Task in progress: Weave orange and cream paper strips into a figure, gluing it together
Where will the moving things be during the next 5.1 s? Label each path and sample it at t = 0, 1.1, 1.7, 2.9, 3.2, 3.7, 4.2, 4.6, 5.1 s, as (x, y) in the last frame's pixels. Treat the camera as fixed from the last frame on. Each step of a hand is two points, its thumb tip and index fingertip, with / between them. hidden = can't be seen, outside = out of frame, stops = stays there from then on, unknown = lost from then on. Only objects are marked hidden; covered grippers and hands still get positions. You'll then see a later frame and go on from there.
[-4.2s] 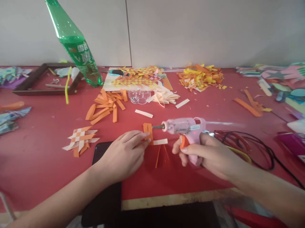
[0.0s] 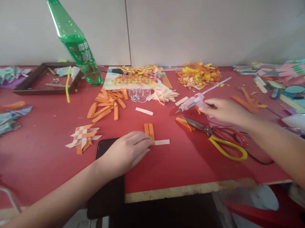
folded orange paper strip: (184, 124) (175, 142) (164, 134) (165, 137) (162, 137) (160, 137) stops
left hand: (148, 149)/(153, 144) (156, 144)/(161, 135) (157, 134)/(155, 134) (148, 154)/(151, 153) (148, 155)/(150, 153) (149, 155)/(151, 154) (149, 157)/(154, 152) stops
right hand: (199, 110)/(204, 111) (174, 132)/(171, 131) (165, 140)/(166, 132) (164, 141)/(159, 147) (163, 140)/(159, 149) (160, 141)/(154, 147) (159, 141)/(155, 148) (159, 140)/(153, 147) (159, 139)/(155, 141)

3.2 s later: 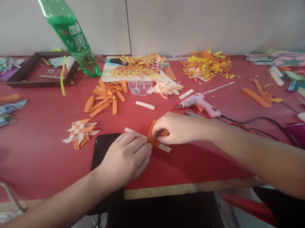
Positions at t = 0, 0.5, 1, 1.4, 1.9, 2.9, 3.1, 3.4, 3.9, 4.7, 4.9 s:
orange and cream woven strip piece: (152, 136) (151, 137) (151, 137) (151, 137) (152, 136) (152, 135) (152, 135) (153, 133) (154, 133) (156, 132) (157, 131)
left hand: (148, 152)/(151, 150) (149, 152)/(152, 150) (149, 154)/(154, 148) (151, 155)/(154, 150) (151, 155)/(154, 148) (152, 157)/(156, 146) (152, 157)/(156, 145) (152, 158)/(152, 152) (153, 157)/(157, 147) (149, 156)/(158, 143) (146, 151)/(158, 139)
right hand: (164, 136)/(160, 145) (161, 138)/(155, 144) (161, 138)/(156, 144) (161, 136)/(153, 143) (161, 135)/(156, 137) (161, 135)/(156, 138) (161, 135)/(157, 135) (162, 138)/(161, 142) (167, 139)/(159, 142) (166, 150)/(167, 147) (165, 148)/(169, 148)

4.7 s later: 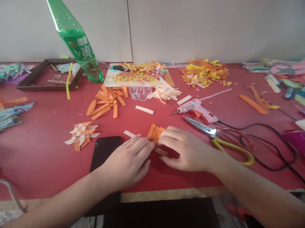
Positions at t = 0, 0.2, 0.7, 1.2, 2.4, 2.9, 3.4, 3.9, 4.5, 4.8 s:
orange and cream woven strip piece: (154, 136) (155, 135) (155, 134) (160, 152) (165, 144) (160, 139) (159, 141) (159, 136) (158, 136) (162, 142)
folded orange paper strip: (160, 134) (160, 133) (159, 132) (156, 159) (162, 151) (159, 146) (160, 148) (162, 140) (162, 141) (162, 147)
left hand: (147, 159)/(156, 146) (144, 154)/(155, 143) (148, 144)/(153, 140) (156, 143)/(164, 137) (151, 128)/(152, 126) (154, 132)/(151, 129) (154, 132)/(151, 127) (157, 135)/(154, 132) (156, 133)/(155, 139) (156, 135)/(154, 146)
right hand: (163, 154)/(164, 151) (162, 152)/(166, 151) (159, 151)/(160, 142) (166, 146)/(166, 148) (170, 129)/(169, 124) (164, 133)/(164, 122) (162, 135)/(167, 130) (165, 132)/(167, 127) (166, 135)/(169, 136) (175, 135)/(165, 139)

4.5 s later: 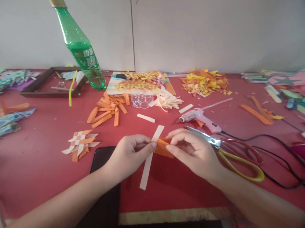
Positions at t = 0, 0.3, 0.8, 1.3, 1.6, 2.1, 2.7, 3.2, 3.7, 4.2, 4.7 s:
orange and cream woven strip piece: (161, 148) (165, 154) (167, 164) (167, 164) (167, 165) (167, 164) (168, 163) (168, 163) (166, 165) (160, 152) (159, 147)
folded orange paper strip: (165, 153) (165, 160) (164, 169) (165, 171) (167, 172) (168, 173) (172, 172) (172, 170) (171, 176) (167, 159) (165, 150)
left hand: (158, 144)/(157, 150) (158, 147)/(156, 159) (160, 149)/(155, 161) (160, 152)/(154, 165) (161, 154)/(158, 167) (166, 159)/(160, 169) (165, 158)/(165, 165) (165, 159)/(166, 165) (163, 157)/(163, 165) (158, 144)/(159, 148) (154, 158)/(159, 148)
right hand: (169, 147)/(172, 148) (178, 147)/(168, 151) (170, 152)/(164, 152) (166, 151)/(163, 151) (165, 150)/(164, 152) (165, 152)/(178, 149) (168, 151)/(169, 157) (166, 152)/(170, 157) (166, 157)/(167, 160) (165, 149)/(165, 136) (169, 143)/(163, 141)

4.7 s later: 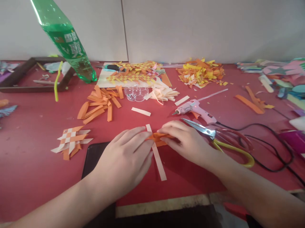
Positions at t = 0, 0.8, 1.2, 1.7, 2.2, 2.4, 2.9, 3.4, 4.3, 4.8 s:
folded orange paper strip: (161, 143) (161, 141) (160, 136) (159, 138) (154, 143) (153, 144) (155, 142) (161, 135) (160, 136) (159, 137)
left hand: (150, 151)/(155, 141) (156, 164)/(156, 144) (156, 164)/(155, 145) (154, 164)/(155, 146) (149, 158)/(151, 145) (148, 155)/(152, 144) (155, 161)/(154, 152) (155, 162)/(156, 149) (155, 165)/(154, 148) (156, 166)/(154, 148)
right hand: (165, 136)/(159, 134) (167, 137)/(171, 140) (163, 141)/(166, 135) (162, 141)/(160, 140) (165, 146)/(163, 136) (165, 147)/(161, 139) (166, 145)/(160, 142) (165, 148)/(159, 147) (160, 140)/(155, 141) (145, 113)/(142, 107)

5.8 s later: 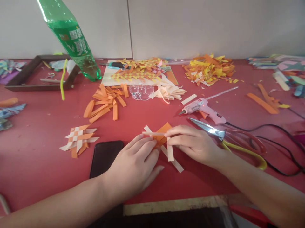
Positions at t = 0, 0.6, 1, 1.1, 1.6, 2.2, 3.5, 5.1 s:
folded orange paper strip: (162, 141) (163, 139) (166, 136) hidden hidden hidden hidden (169, 135)
cream paper strip: (170, 148) (170, 141) (164, 138) (164, 141) (165, 145) (165, 145) stops
right hand: (176, 139)/(167, 145) (171, 137)/(165, 134) (168, 139)/(161, 131) (167, 142)/(160, 134) (170, 142)/(158, 139) (167, 141)/(158, 138) (166, 142)/(157, 141) (193, 117)/(189, 110)

